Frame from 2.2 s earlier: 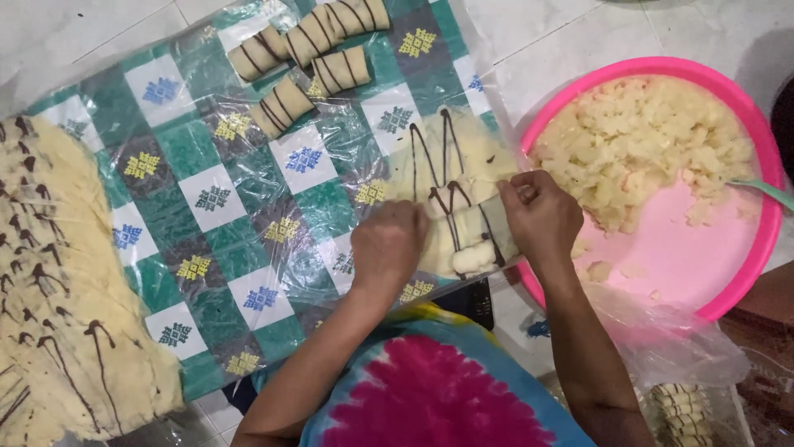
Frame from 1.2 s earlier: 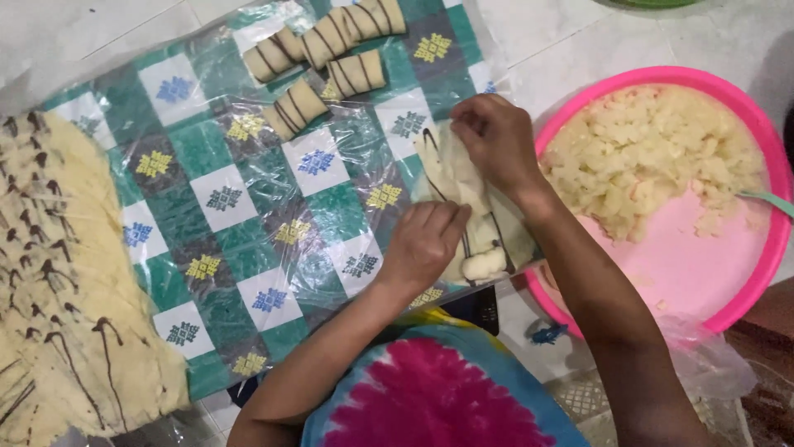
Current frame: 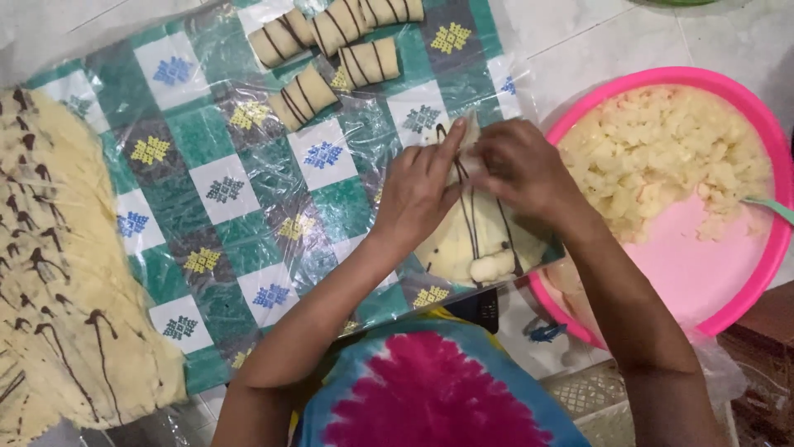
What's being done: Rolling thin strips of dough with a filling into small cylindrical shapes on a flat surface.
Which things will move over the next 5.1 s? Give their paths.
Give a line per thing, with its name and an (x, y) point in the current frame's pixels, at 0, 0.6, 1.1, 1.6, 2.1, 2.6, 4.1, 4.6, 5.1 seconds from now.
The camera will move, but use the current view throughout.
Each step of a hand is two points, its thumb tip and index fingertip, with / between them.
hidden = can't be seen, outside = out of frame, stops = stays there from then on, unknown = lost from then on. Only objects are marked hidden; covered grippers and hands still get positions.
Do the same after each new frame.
chocolate-striped dough roll: (464, 151) (456, 126) (449, 119) stops
chocolate-striped dough roll: (481, 236) (481, 236) (482, 218) (482, 206) (487, 205) (497, 194) (480, 194) (480, 182) (476, 145)
left hand: (462, 180)/(461, 118) (441, 157)/(434, 110) (482, 271)/(467, 282) (500, 265)/(494, 224) (471, 258)/(450, 221) (499, 241)/(483, 236) (487, 243)/(485, 225) (471, 205)/(477, 159) (467, 173)/(487, 141)
right hand: (468, 186)/(473, 148) (497, 120)/(494, 104) (523, 275)/(524, 264) (520, 231)/(512, 215) (531, 251)/(529, 222) (536, 229)/(542, 229) (501, 256)/(495, 214) (477, 212)/(489, 177) (484, 157)/(495, 130)

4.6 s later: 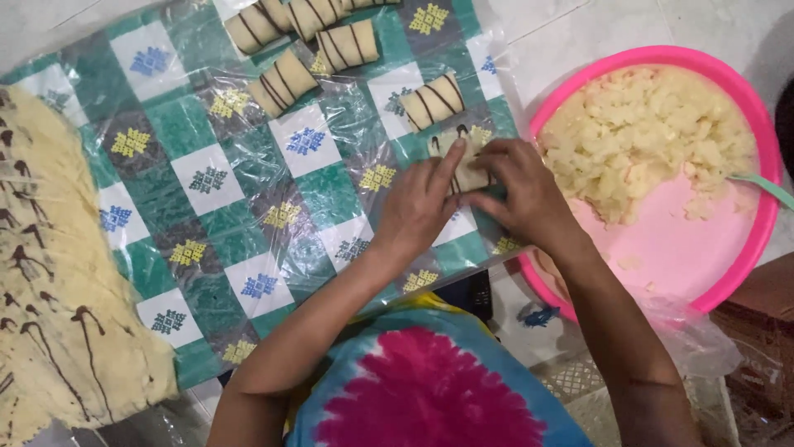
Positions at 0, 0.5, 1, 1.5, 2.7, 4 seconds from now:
chocolate-striped dough roll: (433, 102) (433, 102) (433, 102) (431, 115) (415, 172) (653, 400)
chocolate-striped dough roll: (465, 164) (460, 127) (398, 118) (332, 108) (321, 125) (679, 398)
chocolate-striped dough roll: (283, 83) (283, 83) (283, 83) (283, 83) (319, 86) (692, 394)
left hand: (458, 188)/(460, 139) (451, 155)/(469, 120) (473, 126)/(484, 112) (340, 117)/(329, 78) (310, 67)/(320, 65) (551, 279)/(577, 239)
right hand: (463, 195)/(475, 159) (470, 140)/(479, 112) (525, 132)/(513, 117) (426, 124)/(455, 107) (411, 193)/(438, 147) (663, 410)/(669, 400)

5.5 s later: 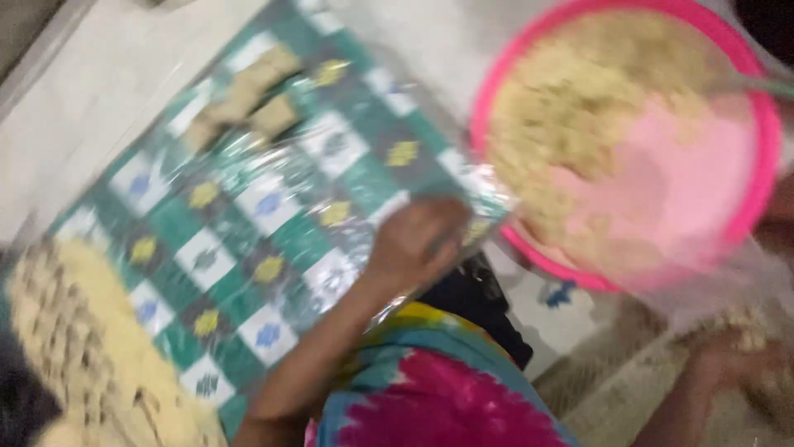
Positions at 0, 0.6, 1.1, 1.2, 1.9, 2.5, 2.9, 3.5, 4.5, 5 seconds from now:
chocolate-striped dough roll: (272, 118) (280, 111) (305, 245) (294, 245) (290, 259) (290, 255) (287, 254) (294, 253) (289, 251) (281, 250)
left hand: (453, 232)/(456, 210) (284, 120)/(278, 90) (294, 224)/(281, 187) (267, 227)/(260, 204) (267, 260)/(274, 252) (241, 243)/(237, 225) (294, 294)/(293, 287) (276, 274)/(269, 259) (282, 256)/(280, 260) (300, 292)/(285, 276)
right hand: (745, 331)/(776, 350) (418, 225)/(411, 213) (310, 231)/(294, 200) (314, 236)/(301, 219) (301, 244)/(296, 245) (279, 214)/(279, 205) (318, 293)/(313, 284) (338, 246)/(337, 246) (309, 292)/(308, 288) (311, 292)/(307, 284)

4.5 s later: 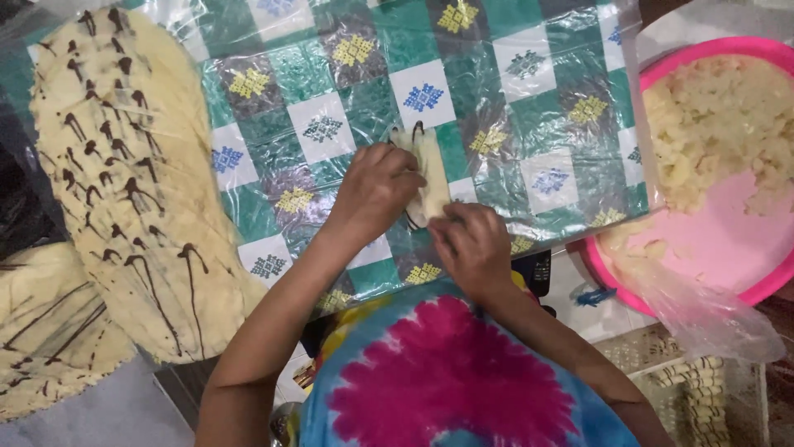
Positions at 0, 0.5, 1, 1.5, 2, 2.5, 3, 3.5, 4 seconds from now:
chocolate-striped dough roll: (427, 178) (418, 172) (417, 178) (418, 170) (414, 162) (417, 159) (424, 133) (443, 170) (438, 191)
left hand: (424, 180)/(419, 183) (425, 224)/(426, 204) (419, 222)/(423, 201) (413, 193)/(412, 170) (414, 201)/(412, 147) (407, 183)/(384, 124) (425, 163)/(424, 111) (444, 152)/(455, 144) (445, 197)/(450, 180)
right hand: (429, 227)/(434, 223) (432, 228)/(434, 219) (428, 231)/(430, 205) (436, 188)/(434, 166) (427, 178)/(431, 154) (424, 170)/(424, 139) (444, 127)/(449, 106) (464, 143)/(467, 123) (458, 147)/(448, 140)

